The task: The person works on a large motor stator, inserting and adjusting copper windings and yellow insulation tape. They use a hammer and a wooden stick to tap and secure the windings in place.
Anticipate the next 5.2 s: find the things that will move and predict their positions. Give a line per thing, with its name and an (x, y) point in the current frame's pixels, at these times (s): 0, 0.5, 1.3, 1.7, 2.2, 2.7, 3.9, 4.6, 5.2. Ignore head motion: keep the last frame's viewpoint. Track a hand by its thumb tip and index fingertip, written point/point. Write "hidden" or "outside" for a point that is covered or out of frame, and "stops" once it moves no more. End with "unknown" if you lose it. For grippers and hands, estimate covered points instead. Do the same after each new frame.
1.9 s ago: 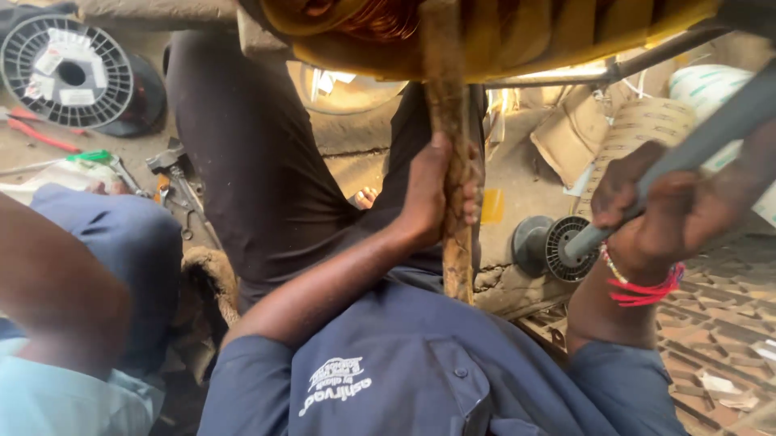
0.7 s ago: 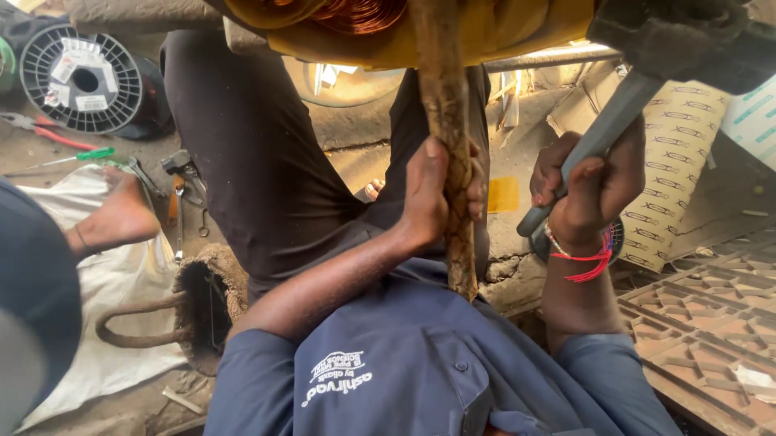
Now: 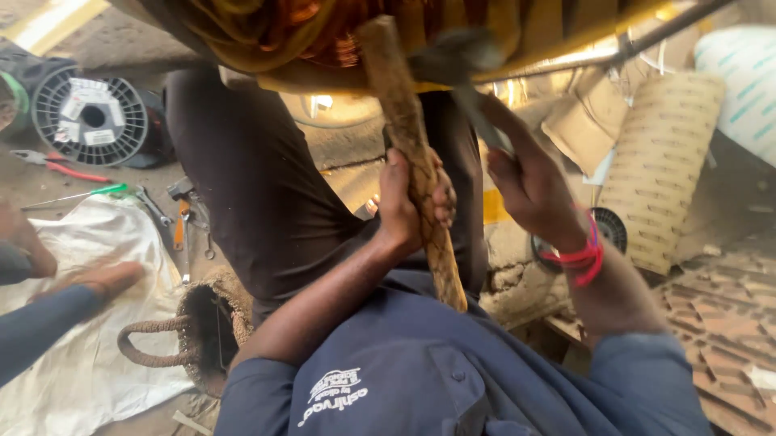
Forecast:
hammer with grey handle: (470, 99) (717, 200) (644, 191) (552, 231) (478, 229) hidden hidden hidden hidden
wooden stick: (416, 163) (428, 154) (595, 192) (535, 219) (474, 215) hidden hidden hidden hidden
left hand: (389, 150)/(436, 160) (397, 133)/(447, 152) (577, 202)/(591, 162) (420, 96)/(386, 36) (420, 107)/(387, 34) (418, 98)/(388, 28) (331, 56)/(333, 27) (318, 46)/(301, 49) (310, 8)/(307, 15)
right hand: (495, 156)/(499, 104) (646, 173)/(710, 84) (587, 211)/(623, 174) (529, 197)/(567, 186) (449, 214)/(469, 214) (517, 193)/(524, 197) (342, 49)/(337, 27) (349, 43)/(344, 42) outside

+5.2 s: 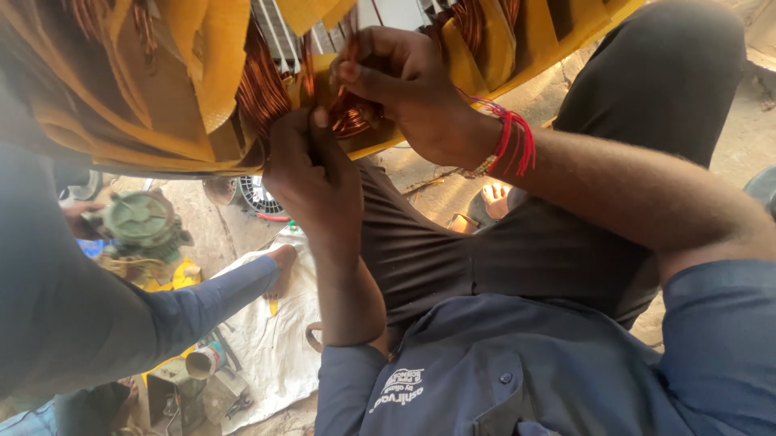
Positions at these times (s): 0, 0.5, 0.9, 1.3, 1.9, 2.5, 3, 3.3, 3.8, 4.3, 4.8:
left hand: (312, 108)/(313, 113) (352, 108)/(339, 84) (324, 65)/(300, 20) (294, 75)/(284, 5) (296, 97)/(289, 36) (397, 128)/(371, 94) (410, 110)/(388, 84) (426, 109)/(419, 103) (452, 107)/(440, 94) (446, 122)/(439, 116) (419, 99)/(409, 98)
right hand: (346, 67)/(344, 70) (380, 82)/(393, 7) (365, 78)/(364, 31) (371, 56)/(365, 8) (366, 85)/(362, 48) (378, 95)/(377, 63) (421, 58)/(415, 47) (455, 79)/(447, 72) (488, 113)/(487, 99) (469, 98)/(464, 94) (421, 92)/(413, 63)

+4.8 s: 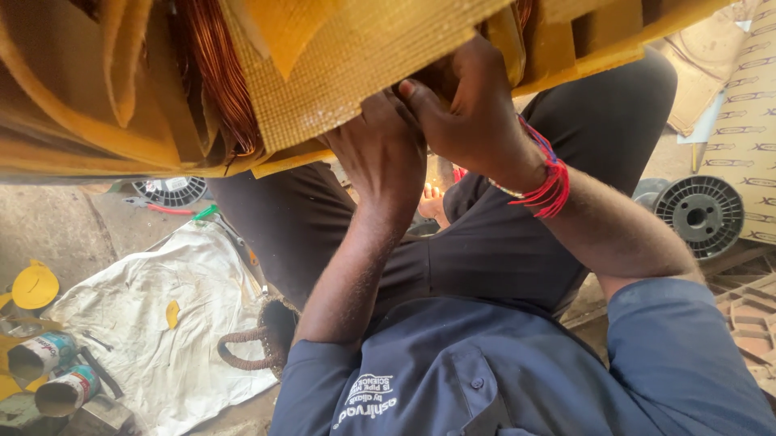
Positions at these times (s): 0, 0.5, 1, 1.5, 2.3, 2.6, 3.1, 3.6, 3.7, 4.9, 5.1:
left hand: (393, 92)/(382, 88) (379, 81)/(363, 68) (390, 89)/(364, 59) (392, 76)/(380, 61) (393, 100)/(375, 67) (395, 132)/(379, 92) (391, 125)/(377, 89) stops
right hand: (405, 85)/(400, 49) (401, 85)/(391, 36) (397, 81)/(405, 41) (406, 75)/(400, 44) (402, 106)/(387, 68) (398, 118)/(382, 76) (389, 116)/(379, 71) (398, 112)/(380, 66) (396, 109)/(378, 66) (393, 116)/(377, 69) (391, 116)/(377, 68)

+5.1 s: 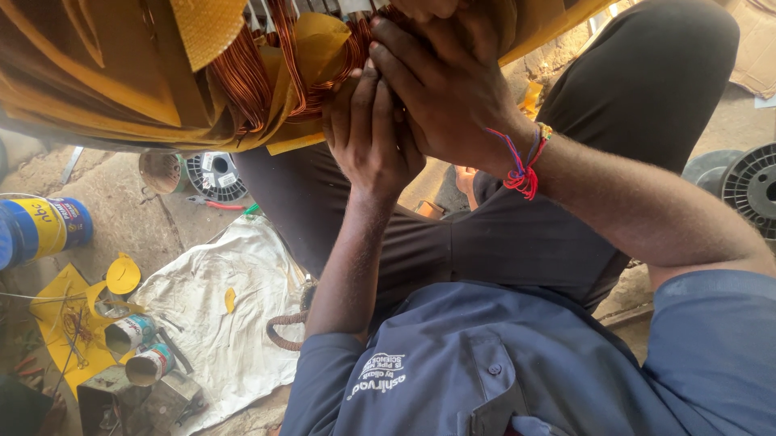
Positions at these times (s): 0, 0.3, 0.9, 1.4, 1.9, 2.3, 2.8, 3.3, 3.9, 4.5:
left hand: (398, 102)/(384, 73) (395, 104)/(382, 73) (396, 101)/(380, 75) (396, 101)/(379, 74) (397, 102)/(379, 75) (396, 102)/(379, 76) (398, 102)/(380, 75) (399, 104)/(384, 78) (379, 116)/(375, 88) (340, 121)/(307, 98)
right hand: (401, 96)/(385, 50) (401, 96)/(384, 49) (396, 89)/(381, 50) (395, 90)/(380, 53) (389, 90)/(377, 50) (387, 90)/(378, 55) (390, 91)/(381, 56) (394, 92)/(379, 50) (392, 94)/(370, 53) (396, 91)/(369, 51)

